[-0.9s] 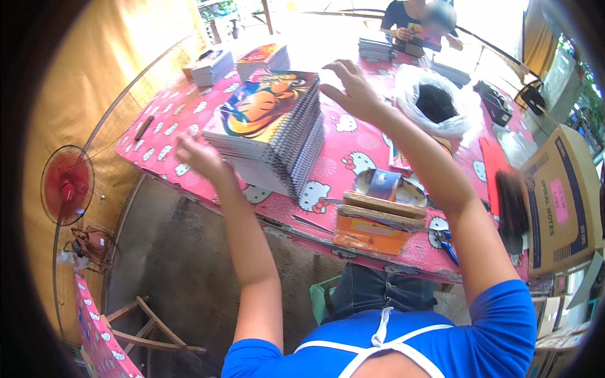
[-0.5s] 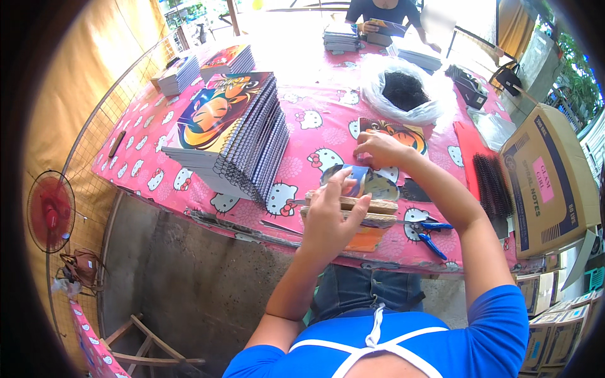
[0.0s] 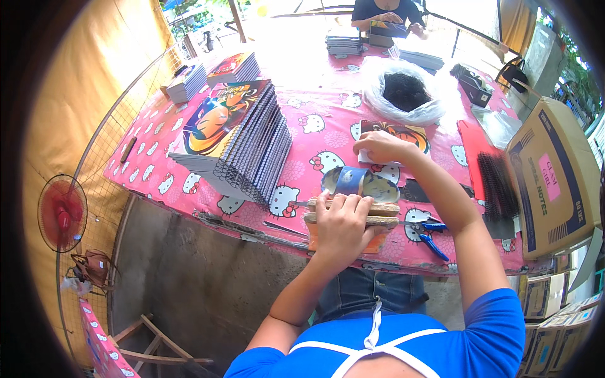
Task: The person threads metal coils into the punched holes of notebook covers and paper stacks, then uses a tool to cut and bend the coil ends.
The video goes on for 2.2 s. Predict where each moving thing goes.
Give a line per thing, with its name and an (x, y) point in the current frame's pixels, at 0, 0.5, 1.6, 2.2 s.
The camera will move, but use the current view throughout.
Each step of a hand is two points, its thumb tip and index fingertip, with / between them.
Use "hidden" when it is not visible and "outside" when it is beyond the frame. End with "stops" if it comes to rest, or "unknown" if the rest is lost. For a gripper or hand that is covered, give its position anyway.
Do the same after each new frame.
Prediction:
unbound notebook with orange cartoon cover: (396, 140) (396, 141) (359, 211) (360, 212)
left hand: (379, 227)/(368, 199) (381, 226)/(369, 192) (313, 203)/(264, 179) (369, 209)/(335, 172)
right hand: (369, 155)/(356, 155) (367, 157)/(360, 152) (393, 235)/(408, 205) (479, 164)/(484, 160)

